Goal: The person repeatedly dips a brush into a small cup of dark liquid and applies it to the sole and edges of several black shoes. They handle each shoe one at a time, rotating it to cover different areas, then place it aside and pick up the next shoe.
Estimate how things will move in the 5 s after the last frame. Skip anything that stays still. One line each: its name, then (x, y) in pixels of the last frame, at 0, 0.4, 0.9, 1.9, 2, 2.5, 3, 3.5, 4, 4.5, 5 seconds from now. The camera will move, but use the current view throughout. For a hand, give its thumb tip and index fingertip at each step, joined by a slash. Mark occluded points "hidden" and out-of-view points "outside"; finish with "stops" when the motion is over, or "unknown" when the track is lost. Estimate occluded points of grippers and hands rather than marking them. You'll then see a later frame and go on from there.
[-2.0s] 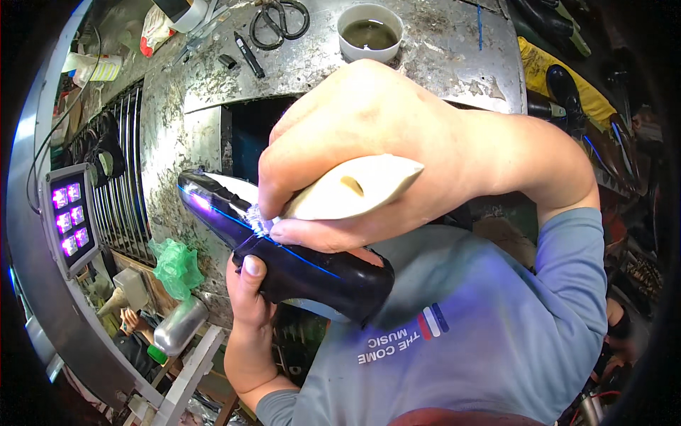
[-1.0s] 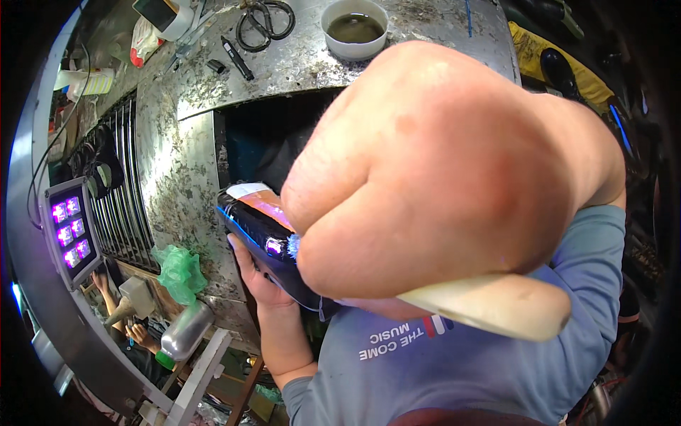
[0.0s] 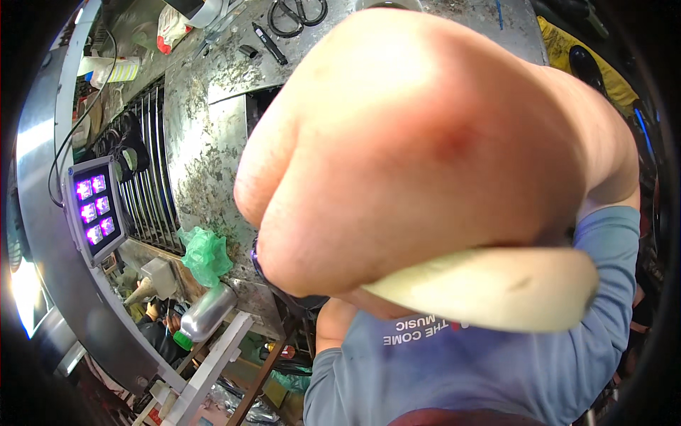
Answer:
cream-handled paintbrush: (442, 285) (367, 215) (350, 174) (435, 79) (447, 76) (454, 49) (475, 24) (589, 64) (619, 79) hidden (497, 35)
black leather shoe: (268, 277) (287, 284) (302, 266) (227, 194) (196, 179) (148, 148) (137, 138) stops
black leather shoe: (585, 67) (585, 67) (585, 67) (585, 67) (585, 67) (585, 67) (585, 67) (604, 89) (624, 80) hidden (598, 232)
left hand: (342, 200)/(371, 197) (361, 202)/(387, 201) (355, 219)/(365, 235) (218, 208)/(218, 187) (191, 192)/(183, 182) (139, 145)/(124, 158) (137, 146)/(123, 160) (208, 178)/(190, 171) (237, 193)/(215, 181) (310, 155)/(288, 127) (409, 215)/(443, 121)
right hand: (360, 227)/(353, 208) (341, 219)/(330, 205) (340, 202)/(322, 189) (463, 100)/(430, 75) (475, 95)/(445, 70) (471, 59)/(457, 45) (467, 38)/(454, 20) (565, 59)/(589, 59) unknown

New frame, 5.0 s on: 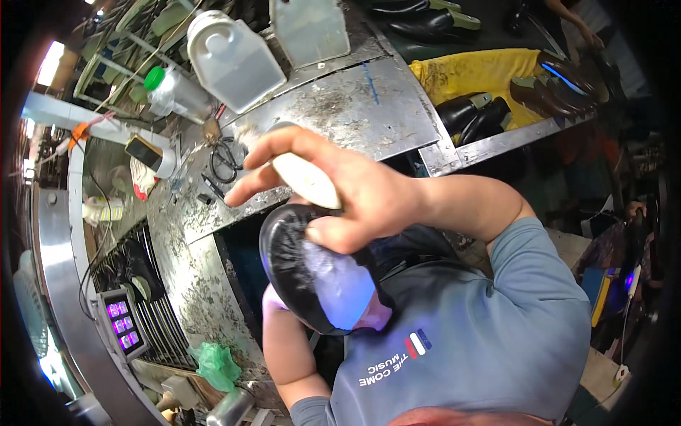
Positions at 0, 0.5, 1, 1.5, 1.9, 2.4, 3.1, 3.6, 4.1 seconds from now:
cream-handled paintbrush: (298, 174) (285, 121) (279, 123) (299, 127) (298, 207) (276, 267) (309, 284) (308, 299) (288, 304)
black leather shoe: (325, 275) (295, 322) (293, 324) (284, 346) (286, 332) (282, 332) (279, 325) (277, 322) (254, 319)
left hand: (322, 295)/(337, 218) (294, 334)/(296, 299) (285, 337)/(280, 306) (280, 324)/(245, 325) (264, 339)/(251, 336) (265, 343)/(263, 338) (245, 326)/(240, 315) (275, 322)/(230, 306) (304, 334)/(264, 313)
right hand: (317, 232)/(250, 164) (271, 141)/(279, 126) (266, 135)/(264, 125) (290, 138)/(288, 127) (303, 225)/(288, 212) (264, 294)/(260, 285) (293, 305)/(289, 303) (291, 310)/(284, 303) (262, 298)/(256, 290)

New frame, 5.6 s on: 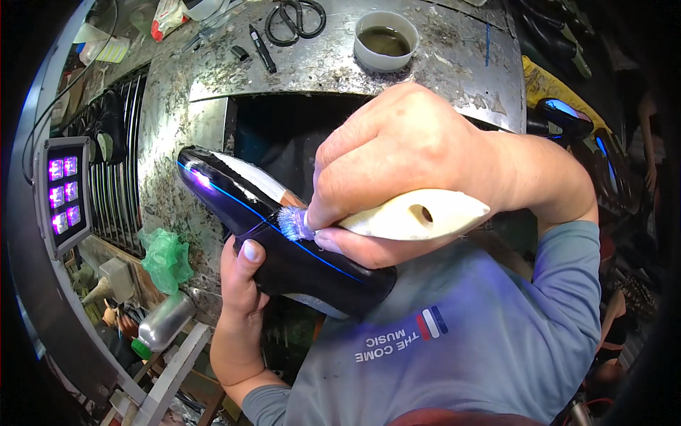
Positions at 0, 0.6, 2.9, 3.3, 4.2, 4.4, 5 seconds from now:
cream-handled paintbrush: (378, 219) (430, 14) (482, 283) (490, 293) (341, 211) (336, 190) (349, 144)
black leather shoe: (282, 240) (292, 244) (277, 242) (271, 270) (284, 283) (319, 265) (350, 238)
left hand: (251, 244)/(276, 209) (225, 242)/(257, 212) (233, 220)/(269, 189) (290, 197)/(327, 171) (329, 229)/(369, 213) (334, 240)/(371, 221) (332, 231)/(361, 232)
right hand: (336, 225)/(332, 216) (415, 18)/(413, 11) (429, 257)/(443, 231) (417, 261)/(424, 234) (339, 226)/(333, 208) (340, 218)/(334, 199) (332, 172)/(318, 149)

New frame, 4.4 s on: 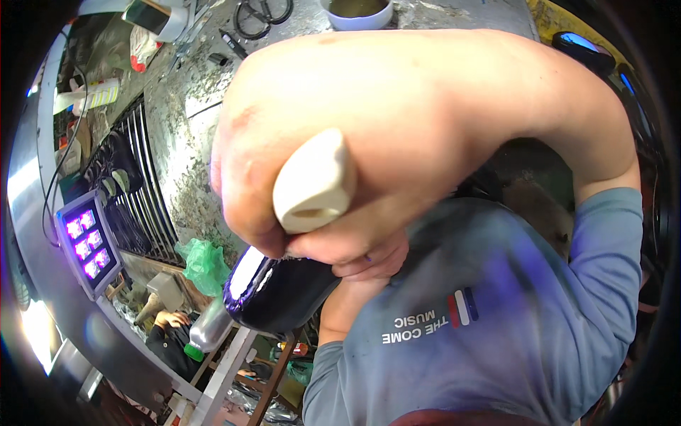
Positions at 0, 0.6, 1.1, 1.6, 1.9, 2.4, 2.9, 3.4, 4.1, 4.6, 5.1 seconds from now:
cream-handled paintbrush: (311, 192) (308, 140) (371, 57) (411, 39) (413, 21) (410, 15) (583, 42) (598, 50) (502, 70) outside outside
black leather shoe: (282, 288) (309, 256) (263, 237) (146, 194) (141, 171) (130, 174) (128, 167) stops
black leather shoe: (583, 50) (583, 50) (583, 50) (583, 50) (583, 50) (583, 50) (585, 43) (591, 46) hidden (304, 236) (303, 233)
left hand: (341, 232)/(370, 209) (336, 223)/(360, 224) (230, 237)/(250, 204) (140, 204)/(136, 204) (133, 171)/(122, 185) (131, 181)/(122, 190) (177, 204)/(161, 199) (221, 208)/(207, 202) (412, 187)/(337, 128) (306, 273)/(300, 211) (318, 272)/(302, 224)
right hand: (320, 221)/(310, 203) (295, 177)/(275, 157) (382, 93)/(339, 71) (431, 56)/(403, 38) (426, 33)/(411, 19) (393, 33)/(377, 17) (581, 53)/(578, 35) (593, 57)/(596, 41) (456, 168)/(488, 59) outside outside

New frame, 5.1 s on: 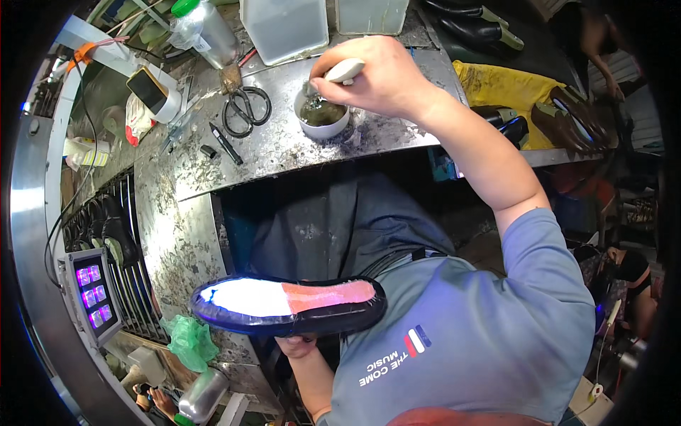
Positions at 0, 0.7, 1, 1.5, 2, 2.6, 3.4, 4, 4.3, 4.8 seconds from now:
cream-handled paintbrush: (334, 77) (348, 88) (345, 102) (336, 226) (336, 230) (375, 249) (397, 261) (320, 252) (311, 260) (312, 252)
black leather shoe: (287, 305) (306, 313) (297, 308) (292, 307) (287, 304) (282, 300) (266, 298) (252, 295) (265, 304) (266, 303)
left hand: (303, 340)/(283, 299) (283, 311)/(248, 300) (271, 317)/(257, 307) (274, 320)/(276, 312) (271, 316)/(273, 309) (247, 305)/(240, 283) (287, 309)/(236, 278) (307, 334)/(264, 294) (280, 332)/(265, 287) (261, 323)/(268, 285)
right hand: (316, 83)/(319, 76) (331, 96)/(330, 83) (335, 119)/(326, 104) (321, 261)/(312, 250) (317, 270)/(319, 261) (344, 277)/(341, 273) (369, 258)/(366, 253) (272, 267)/(266, 263) (280, 275)/(273, 269) (287, 275)/(280, 271)

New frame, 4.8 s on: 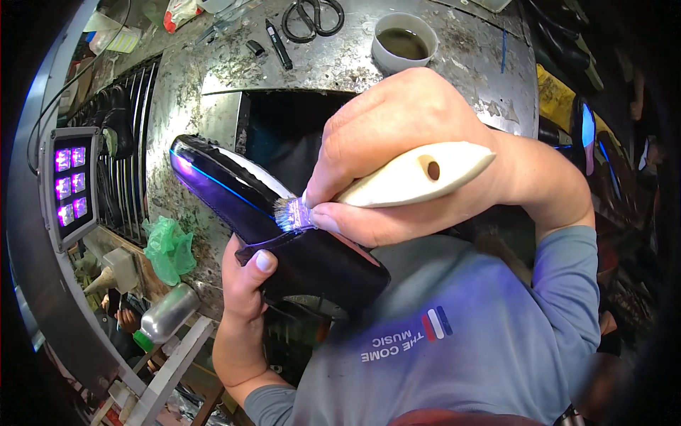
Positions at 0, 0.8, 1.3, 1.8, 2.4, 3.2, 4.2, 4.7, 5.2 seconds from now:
cream-handled paintbrush: (378, 186) (452, 25) (443, 21) (409, 107) (357, 204) (459, 264) (416, 250) (354, 185) (344, 165)
black leather shoe: (277, 232) (289, 244) (285, 246) (289, 245) (285, 247) (271, 253) (261, 297) (267, 286) (286, 269)
left hand: (267, 256)/(281, 210) (226, 241)/(261, 212) (222, 240)/(255, 210) (231, 242)/(264, 209) (236, 242)/(266, 210) (232, 227)/(270, 194) (320, 210)/(347, 200) (321, 222)/(359, 198) (320, 238)/(362, 210)
right hand: (333, 206)/(328, 198) (429, 36)/(422, 20) (426, 22)/(426, 10) (389, 133)/(379, 113) (337, 223)/(336, 202) (410, 252)/(407, 239) (414, 239)/(411, 227) (332, 231)/(325, 218) (336, 200)/(321, 187)

